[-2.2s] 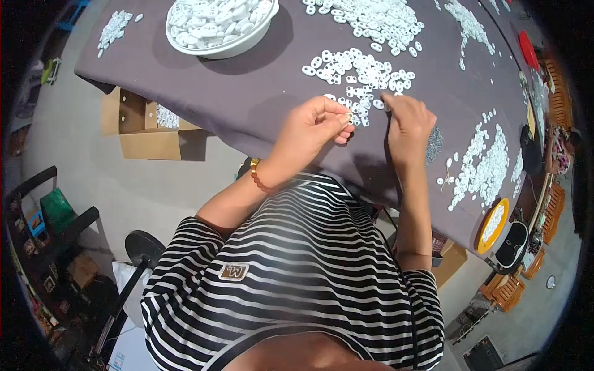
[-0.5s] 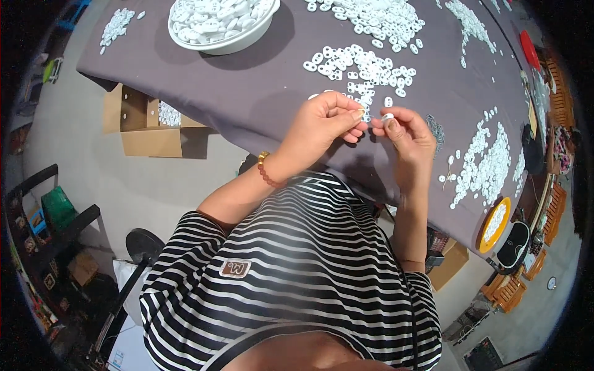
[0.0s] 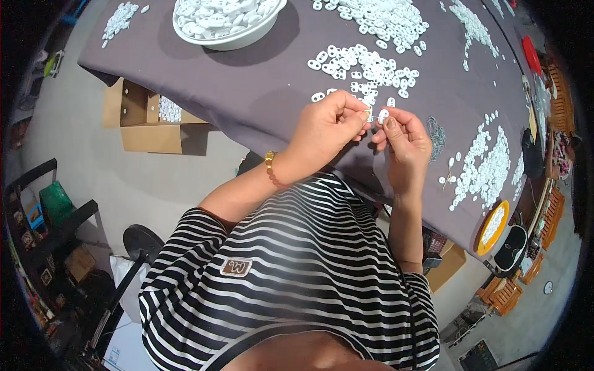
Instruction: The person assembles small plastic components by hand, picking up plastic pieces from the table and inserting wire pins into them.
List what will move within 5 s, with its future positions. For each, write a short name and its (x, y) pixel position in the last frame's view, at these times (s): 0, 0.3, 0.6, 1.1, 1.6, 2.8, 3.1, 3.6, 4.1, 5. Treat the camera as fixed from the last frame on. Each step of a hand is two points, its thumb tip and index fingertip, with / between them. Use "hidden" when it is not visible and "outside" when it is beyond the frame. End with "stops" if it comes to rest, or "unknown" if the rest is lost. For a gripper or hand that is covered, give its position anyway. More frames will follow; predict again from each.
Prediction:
white oval two-hole plastic shell: (383, 116) (381, 116) (381, 116) (380, 117) (378, 116) (379, 119) (377, 118) (377, 121) (374, 127) (372, 124)
left hand: (364, 114)/(364, 114) (363, 115)/(362, 113) (362, 114)/(362, 113) (363, 117)/(361, 112) (364, 116)/(364, 115) (371, 119)/(372, 117) (369, 117)/(369, 116) (366, 123)/(374, 112) (361, 129)/(370, 119) (361, 124)/(374, 114)
right hand: (387, 118)/(382, 110) (385, 119)/(381, 110) (385, 119)/(382, 110) (386, 118)/(378, 111) (383, 119)/(380, 111) (378, 128)/(384, 109) (376, 129)/(381, 109) (372, 133)/(381, 110) (363, 138)/(376, 116) (361, 133)/(378, 117)

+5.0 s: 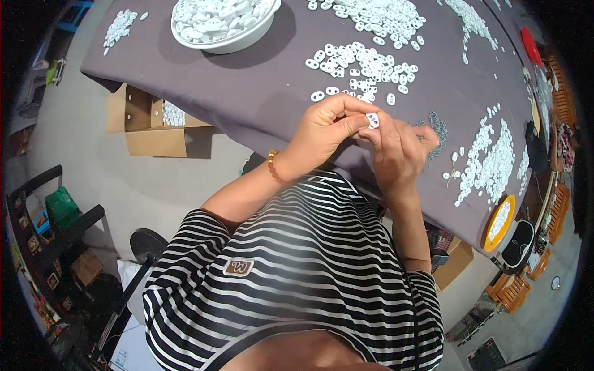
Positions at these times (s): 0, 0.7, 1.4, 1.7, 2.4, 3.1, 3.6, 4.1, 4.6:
white oval two-hole plastic shell: (372, 121) (371, 128) (374, 120) (372, 122) (371, 117) (372, 119) (299, 82) (224, 57) (168, 47)
left hand: (361, 121)/(373, 110) (363, 123)/(368, 119) (364, 117)/(371, 110) (366, 121)/(370, 113) (361, 116)/(367, 110) (364, 116)/(369, 113) outside outside (312, 98)/(315, 87)
right hand: (361, 130)/(378, 113) (360, 135)/(375, 116) (364, 129)/(374, 112) (365, 128)/(371, 117) (368, 123)/(373, 109) (371, 124)/(374, 114) (390, 127)/(391, 113) (390, 138)/(390, 125) (371, 147)/(369, 140)

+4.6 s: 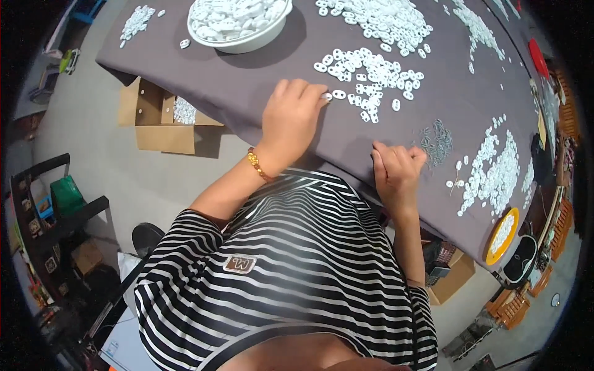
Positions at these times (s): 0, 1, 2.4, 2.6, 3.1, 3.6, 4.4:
white oval two-hole plastic shell: (185, 44) (179, 41) (350, 134) (352, 133) (353, 132) (353, 131) (356, 123)
left hand: (321, 101)/(323, 91) (182, 44)/(180, 42) (339, 134)/(356, 124) (343, 134)/(358, 124) (342, 129)/(359, 119) (343, 130)/(356, 121) (349, 121)/(360, 113)
right hand: (376, 153)/(374, 146) (381, 149)/(380, 141) (347, 145)/(358, 131) (346, 143)/(358, 130) (346, 141)/(359, 126) (353, 136)/(359, 126) (361, 127)/(364, 118)

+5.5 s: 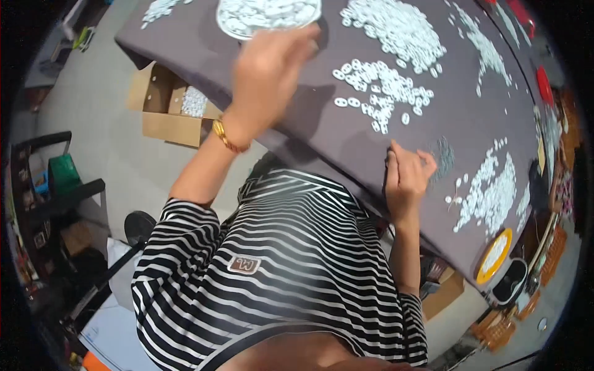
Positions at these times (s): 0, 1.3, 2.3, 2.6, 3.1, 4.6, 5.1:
small white plastic plunger: hidden hidden hidden (395, 151) (396, 151) (408, 98) (402, 99)
small metal wire spring: hidden hidden hidden hidden (400, 152) (412, 100) (406, 100)
left hand: (303, 44)/(308, 27) (374, 140)/(374, 131) (389, 155)/(392, 156) (392, 148)/(395, 149) (392, 147)/(392, 146) (401, 98)/(406, 94) (396, 101)/(399, 97)
right hand: (393, 154)/(393, 145) (421, 152)/(423, 148) (413, 148)/(414, 145) (412, 146)/(413, 142) (408, 149)/(409, 151) (422, 102)/(414, 102) (413, 103)/(406, 103)

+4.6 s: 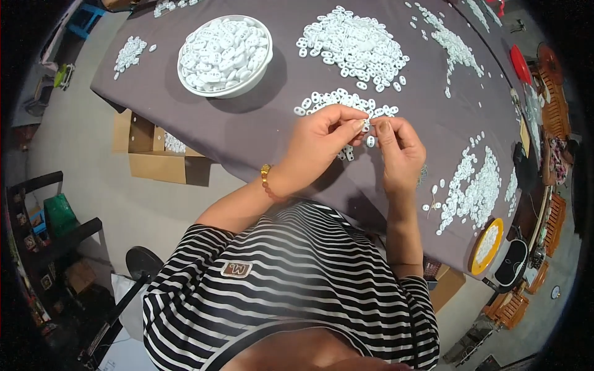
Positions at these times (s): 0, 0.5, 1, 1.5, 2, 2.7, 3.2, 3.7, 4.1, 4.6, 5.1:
small white plastic plunger: (366, 122) (361, 123) (358, 128) (355, 134) (351, 141) (350, 152) (350, 154) (350, 158) (350, 159) (341, 156) (326, 140)
small metal wire spring: (371, 122) (366, 122) (362, 126) (359, 131) (355, 140) (353, 150) (353, 152) (354, 156) (353, 157) (344, 152) hidden
left hand: (358, 125)/(365, 117) (355, 127)/(358, 120) (350, 129)/(354, 126) (347, 133)/(353, 131) (346, 135)/(351, 135) (347, 147)/(350, 141) (346, 146)/(349, 147) (348, 155)/(351, 150) (348, 154)/(351, 149) (338, 153)/(341, 152) (322, 137)/(326, 135)
right hand: (381, 122)/(374, 123) (373, 124)/(366, 125) (368, 129)/(364, 132) (361, 133)/(363, 140) (361, 141)/(361, 146) (356, 154)/(356, 153) (359, 156)/(361, 155) (358, 160)/(359, 161) (357, 161)/(358, 160) (352, 159)/(350, 157) (356, 125)/(352, 116)

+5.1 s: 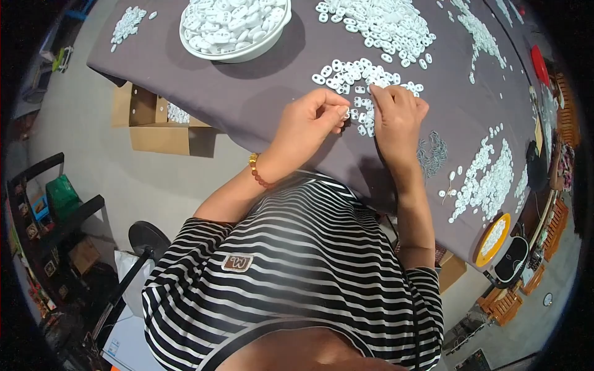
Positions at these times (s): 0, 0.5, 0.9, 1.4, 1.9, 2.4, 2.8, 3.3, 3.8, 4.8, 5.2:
small white plastic plunger: (347, 113) (346, 109) (347, 108) (363, 113) (367, 115) (369, 117) (370, 120) (371, 121) (373, 119) stops
white oval two-hole plastic shell: hidden (373, 89) (385, 91) (385, 114) (386, 125) (389, 122) (391, 123) (389, 125) (386, 122) (384, 119) (381, 119)
left hand: (343, 109)/(347, 107) (341, 105)/(346, 101) (342, 103)/(348, 100) (356, 108)/(362, 105) (362, 114)/(367, 107) (364, 115)/(369, 111) (365, 118)/(371, 113) stops
right hand: (379, 100)/(375, 90) (374, 98)/(377, 91) (387, 96)/(386, 90) (391, 114)/(381, 106) (393, 122)/(382, 110) (392, 125)/(386, 113) (395, 126)/(388, 112) (395, 129)/(382, 114) (392, 128)/(388, 116) (391, 125)/(387, 115) (388, 126)/(384, 115)

